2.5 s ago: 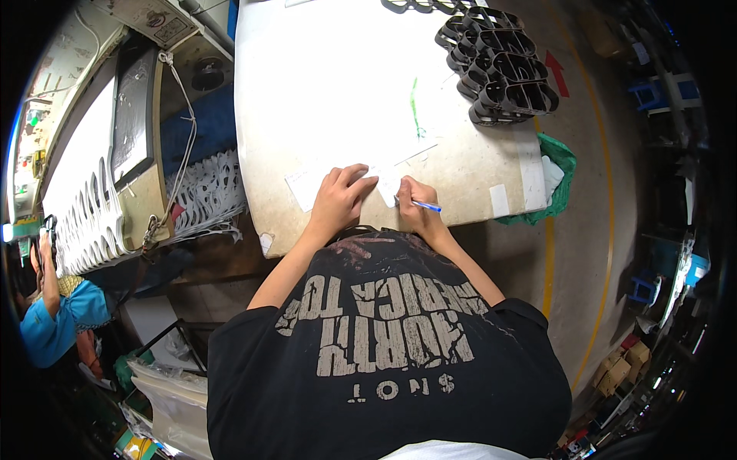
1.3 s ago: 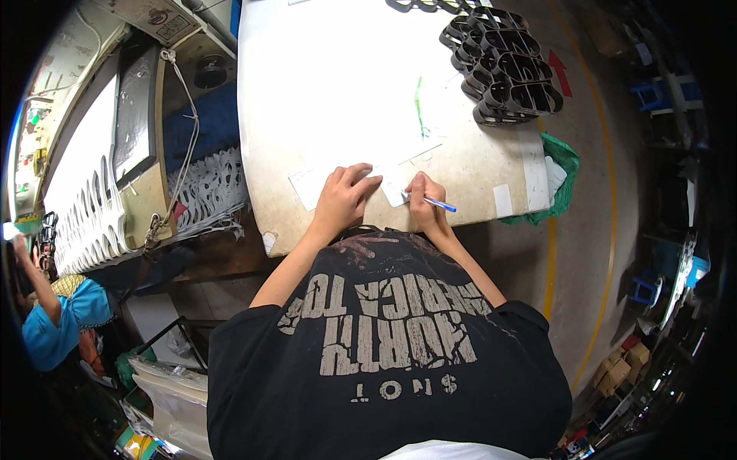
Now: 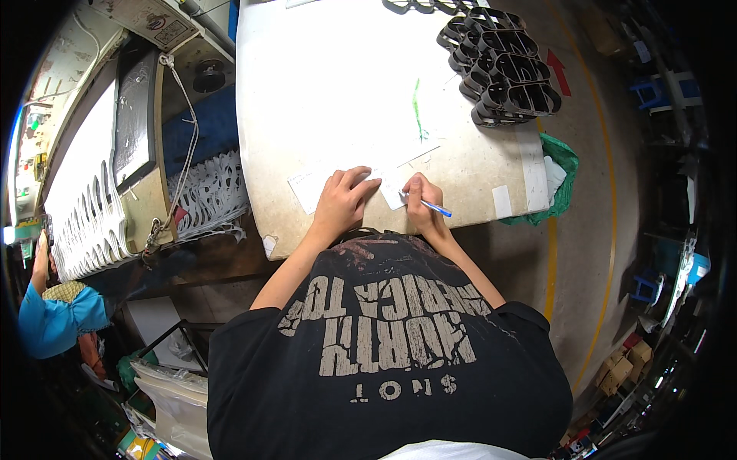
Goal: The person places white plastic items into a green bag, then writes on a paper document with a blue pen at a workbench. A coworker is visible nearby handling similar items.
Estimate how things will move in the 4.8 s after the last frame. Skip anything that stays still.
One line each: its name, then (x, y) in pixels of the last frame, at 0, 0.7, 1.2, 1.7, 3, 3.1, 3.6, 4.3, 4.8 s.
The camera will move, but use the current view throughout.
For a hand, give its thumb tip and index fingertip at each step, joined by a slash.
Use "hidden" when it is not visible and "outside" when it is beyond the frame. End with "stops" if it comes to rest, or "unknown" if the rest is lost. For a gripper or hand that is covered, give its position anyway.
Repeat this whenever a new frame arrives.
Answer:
blue pen: (427, 204) (427, 204) (429, 204) (423, 199) (423, 203) (424, 204) (437, 229) (474, 245) (525, 229)
left hand: (366, 194)/(376, 182) (365, 195)/(377, 181) (371, 206)/(389, 198) (372, 200)/(388, 191) (372, 204)/(387, 192) (373, 205)/(387, 194) (387, 229)/(400, 222) (396, 251)/(415, 244) (391, 253)/(414, 244)
right hand: (413, 177)/(407, 192) (413, 178)/(407, 191) (417, 177)/(409, 189) (406, 175)/(410, 187) (404, 181)/(407, 191) (405, 182)/(408, 192) (421, 208)/(422, 215) (466, 221)/(458, 230) (534, 210)/(517, 212)

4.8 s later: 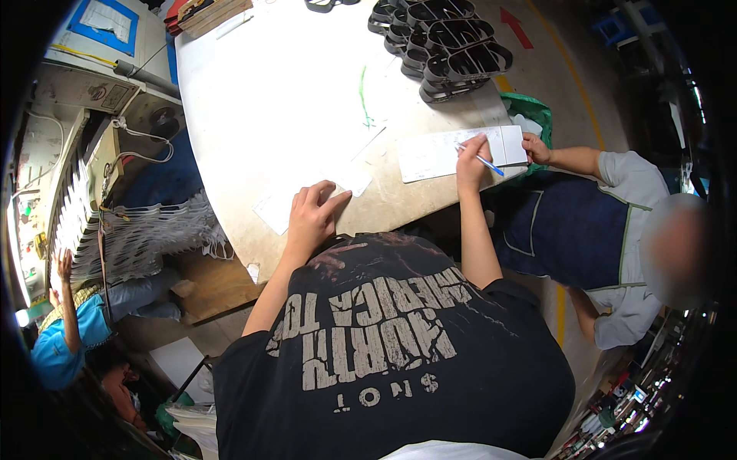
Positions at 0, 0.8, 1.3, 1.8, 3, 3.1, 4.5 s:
blue pen: (480, 159) (462, 162) (375, 179) (352, 151) (355, 143) (355, 143) (359, 123)
left hand: (329, 210)/(347, 193) (325, 213)/(344, 194) (319, 209)/(340, 190) (296, 185)/(316, 164) (295, 166)/(295, 160) (295, 167)/(295, 160) (292, 156)/(295, 124)
right hand: (481, 133)/(466, 143) (446, 136)/(439, 153) (350, 164)/(354, 192) (330, 135)/(333, 165) (334, 129)/(332, 151) (334, 130)/(332, 152) (340, 102)/(333, 125)

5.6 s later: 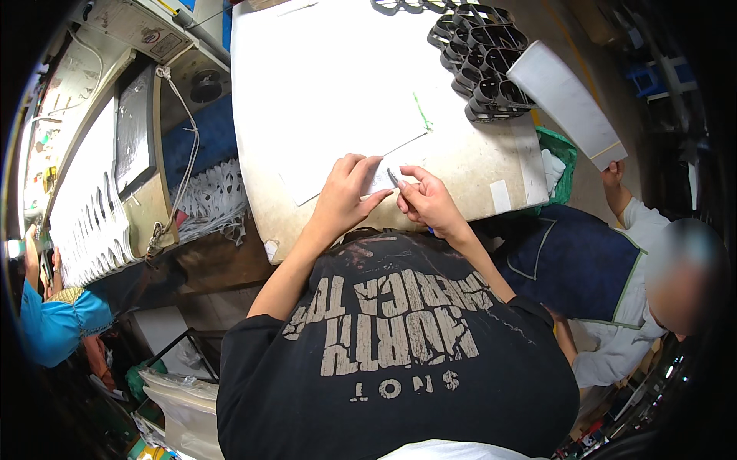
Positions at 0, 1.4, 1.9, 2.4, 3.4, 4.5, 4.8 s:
blue pen: (405, 193) (378, 189) (370, 192) (380, 200) hidden (421, 167) (423, 170)
small white paper tag: (380, 182) (378, 173) (370, 171) (372, 196) (414, 202) (358, 205) (358, 205)
left hand: (386, 191)/(379, 159) (368, 173)/(364, 173) (359, 182)/(355, 184) (366, 191)/(364, 195) (415, 192)/(412, 195) (310, 206)/(292, 180) (317, 208)/(289, 172)
right hand: (399, 185)/(393, 174) (376, 178)/(374, 159) (366, 181)/(366, 169) (375, 187)/(380, 166) (437, 196)/(430, 164) (405, 155)/(416, 176) (412, 144)/(419, 162)

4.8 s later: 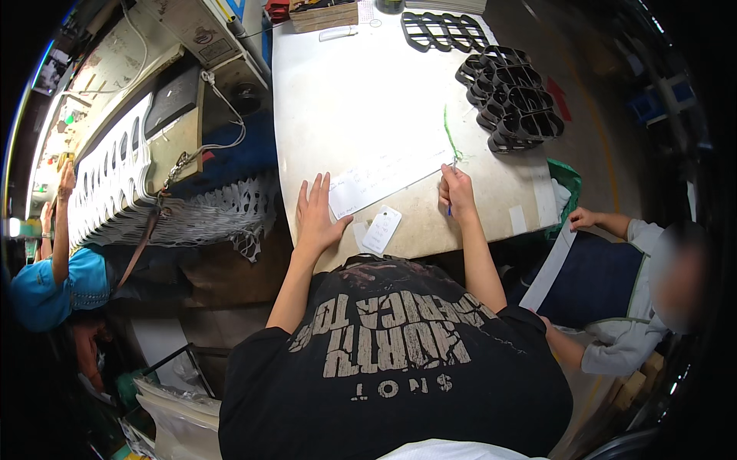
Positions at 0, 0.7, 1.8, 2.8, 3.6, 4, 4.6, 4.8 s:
blue pen: (451, 189) (446, 200) (439, 197) (400, 161) (458, 164) (436, 139) (426, 122) (475, 156)
long white paper sheet with handwriting: (386, 174) (386, 174) (386, 174) (386, 174) (377, 164) (341, 145) (377, 153) (375, 193)
left hand: (347, 218)/(327, 176) (342, 219)/(325, 185) (344, 218)/(327, 183) (344, 206)/(328, 167) (341, 195)/(322, 160) (284, 169)/(263, 140) (262, 171)/(266, 125) (244, 151)/(270, 101)
right hand: (443, 164)/(448, 181) (441, 174)/(444, 190) (439, 179)/(438, 179) (389, 142)/(388, 156) (448, 149)/(441, 149) (438, 124)/(425, 142) (460, 133)/(426, 140) (500, 143)/(452, 157)

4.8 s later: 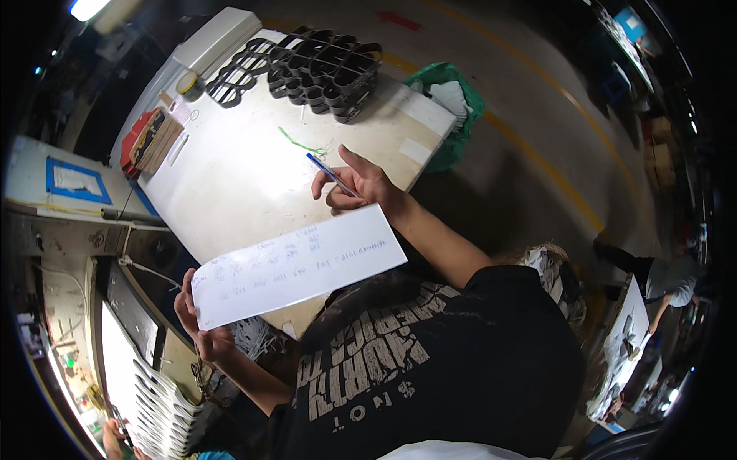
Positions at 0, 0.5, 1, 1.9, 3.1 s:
blue pen: (333, 176) (346, 206) (158, 177) hidden (383, 227)
long white paper sheet with handwriting: (297, 264) (273, 268) (173, 274) (36, 271) (24, 239)
left hand: (202, 336)/(177, 286) (165, 306)/(164, 262) (157, 340)/(146, 321) (38, 275)/(40, 266) (365, 245)/(332, 213)
right hand: (342, 143)/(318, 195) (347, 221)/(336, 230) (168, 197)/(178, 193) unknown

